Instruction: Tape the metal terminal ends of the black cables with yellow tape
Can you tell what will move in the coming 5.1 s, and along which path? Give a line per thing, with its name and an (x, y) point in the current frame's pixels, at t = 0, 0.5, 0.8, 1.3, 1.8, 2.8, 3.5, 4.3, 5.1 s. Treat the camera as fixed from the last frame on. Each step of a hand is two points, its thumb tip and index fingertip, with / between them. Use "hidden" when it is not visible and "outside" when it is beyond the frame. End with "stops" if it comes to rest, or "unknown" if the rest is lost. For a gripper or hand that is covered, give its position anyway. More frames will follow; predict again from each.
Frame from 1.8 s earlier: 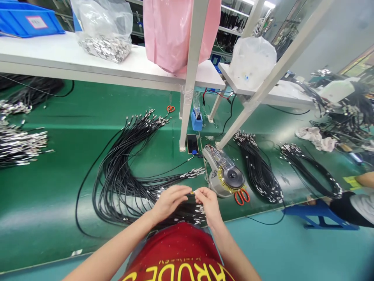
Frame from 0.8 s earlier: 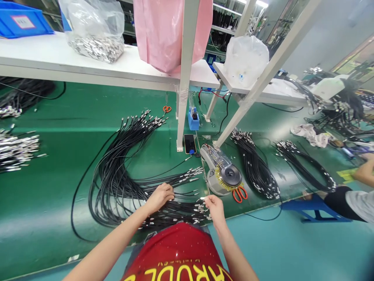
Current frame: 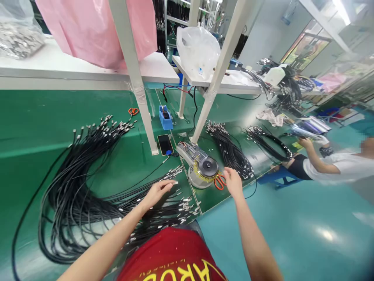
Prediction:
black cable with metal terminals: (174, 183) (166, 187) (162, 187) (162, 188) (161, 191) (164, 194) (166, 198) (166, 200) (169, 201)
piece of yellow tape: hidden (204, 173) (169, 189) (163, 188) (163, 190) (166, 194) (168, 196) (169, 199) hidden
left hand: (172, 184)/(175, 183) (166, 188)/(169, 189) (162, 191)/(163, 191) (160, 192)/(162, 192) (159, 193)/(161, 193) (163, 193)/(165, 196) (160, 207)/(168, 201) (166, 199)/(170, 204) (154, 204)/(158, 204)
right hand: (225, 172)/(223, 171) (206, 174)/(204, 177) (171, 190)/(168, 191) (164, 188)/(163, 192) (165, 189)/(164, 190) (170, 191)/(168, 195) (170, 192)/(171, 197) (172, 196)/(171, 200) (182, 196)/(182, 200)

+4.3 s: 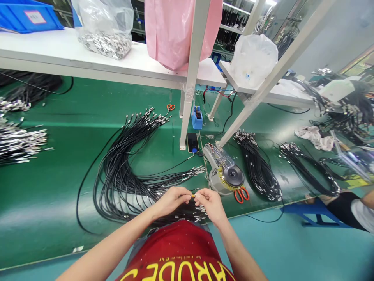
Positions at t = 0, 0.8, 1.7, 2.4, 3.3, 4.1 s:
black cable with metal terminals: hidden hidden (186, 176) (194, 185) (194, 186) (192, 189)
piece of yellow tape: hidden hidden hidden (242, 186) (194, 187) (194, 189)
left hand: (191, 196)/(193, 201) (177, 196)/(180, 197) (185, 178)/(187, 179) (194, 186)/(195, 186) (193, 188)/(195, 187) (192, 191)/(193, 192)
right hand: (197, 194)/(195, 198) (203, 197)/(202, 201) (222, 201)/(219, 202) (246, 186)/(244, 189) (196, 188)/(195, 189) (196, 187)/(194, 186)

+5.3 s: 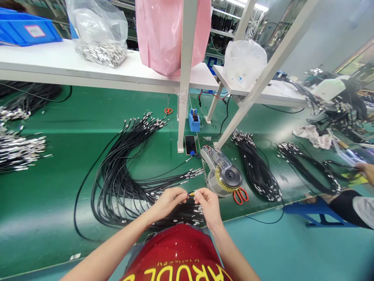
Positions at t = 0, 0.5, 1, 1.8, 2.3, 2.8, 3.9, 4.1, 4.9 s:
black cable with metal terminals: (189, 194) (191, 199) (196, 204) hidden hidden hidden hidden hidden hidden
black cable with metal terminals: hidden hidden hidden (182, 186) (179, 185) (178, 186) (180, 191) (182, 191) (180, 195)
piece of yellow tape: hidden hidden hidden (238, 188) (186, 187) (179, 186) (181, 190) (183, 191) (183, 195)
left hand: (187, 195)/(187, 203) (190, 197)/(190, 204) (179, 193)/(182, 195) (182, 189)/(183, 190) (179, 188)/(180, 188) (178, 187)/(179, 188) (182, 193)/(182, 189) (181, 191)/(182, 193) (179, 195)/(179, 200)
right hand: (196, 192)/(194, 196) (195, 195)/(194, 200) (208, 204)/(208, 208) (242, 186)/(240, 191) (186, 189)/(185, 190) (180, 186)/(180, 189) (184, 189)/(183, 193) (184, 189)/(183, 193) (184, 192)/(184, 197)

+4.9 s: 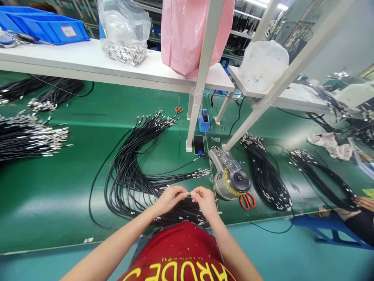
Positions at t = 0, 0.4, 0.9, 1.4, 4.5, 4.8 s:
black cable with metal terminals: (188, 194) (189, 194) (196, 197) (209, 209) hidden hidden
left hand: (187, 194)/(187, 198) (190, 194)/(188, 201) (181, 192)/(181, 197) (192, 192)/(194, 191) unknown
right hand: (192, 192)/(191, 196) (192, 194)/(190, 197) (210, 198)/(209, 201) (214, 208)/(213, 213) unknown

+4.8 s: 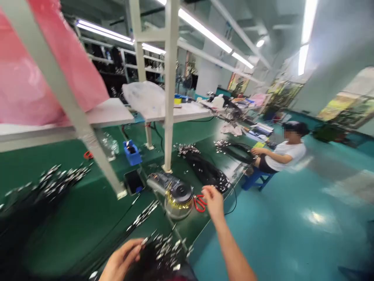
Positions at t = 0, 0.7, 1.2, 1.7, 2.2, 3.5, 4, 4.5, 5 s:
black cable with metal terminals: (143, 242) (140, 244) (131, 242) (130, 242) (131, 247) (132, 254) (137, 255) hidden hidden
piece of yellow tape: hidden (187, 201) (136, 237) (132, 241) (134, 245) (139, 249) (139, 253) hidden hidden
left hand: (143, 248)/(146, 246) (140, 246)/(143, 243) (131, 243)/(135, 245) (128, 244)/(134, 246) (129, 249)/(133, 254) (130, 255)/(136, 266) (135, 255)/(142, 269) (123, 239)/(127, 234) (122, 236)/(127, 232)
right hand: (203, 192)/(200, 191) (187, 199)/(188, 206) (137, 240)/(135, 245) (135, 238)/(134, 244) (139, 237)/(136, 237) (142, 240)/(142, 248) (139, 247)/(140, 257) (179, 228)/(177, 231) (188, 201)/(188, 206)

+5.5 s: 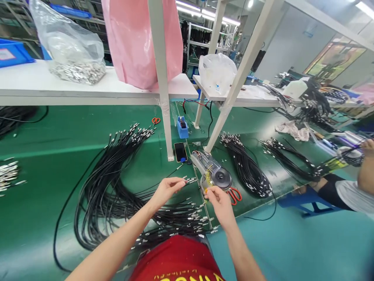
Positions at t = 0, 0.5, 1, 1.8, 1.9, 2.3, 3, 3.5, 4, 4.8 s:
black cable with metal terminals: (186, 181) (178, 194) (174, 195) (174, 200) (174, 200) (176, 202) (175, 205) (175, 205) (178, 206) (179, 208)
piece of yellow tape: (206, 190) (183, 195) (176, 194) (177, 199) (177, 199) (179, 200) hidden hidden (181, 205) (181, 207)
left hand: (185, 182)/(187, 182) (178, 196)/(179, 197) (174, 193)/(175, 199) (176, 198)/(175, 206) (175, 198)/(175, 207) (178, 202)/(180, 199) (173, 206)/(173, 216) (173, 205)/(174, 216) (177, 205)/(177, 216) (177, 208)/(177, 217)
right hand: (208, 190)/(206, 192) (185, 198)/(182, 198) (177, 196)/(176, 199) (180, 197)/(175, 200) (180, 196)/(176, 195) (182, 196)/(180, 202) (179, 202)/(180, 206) (181, 202)/(181, 208) (183, 205)/(181, 211) (184, 201)/(186, 215)

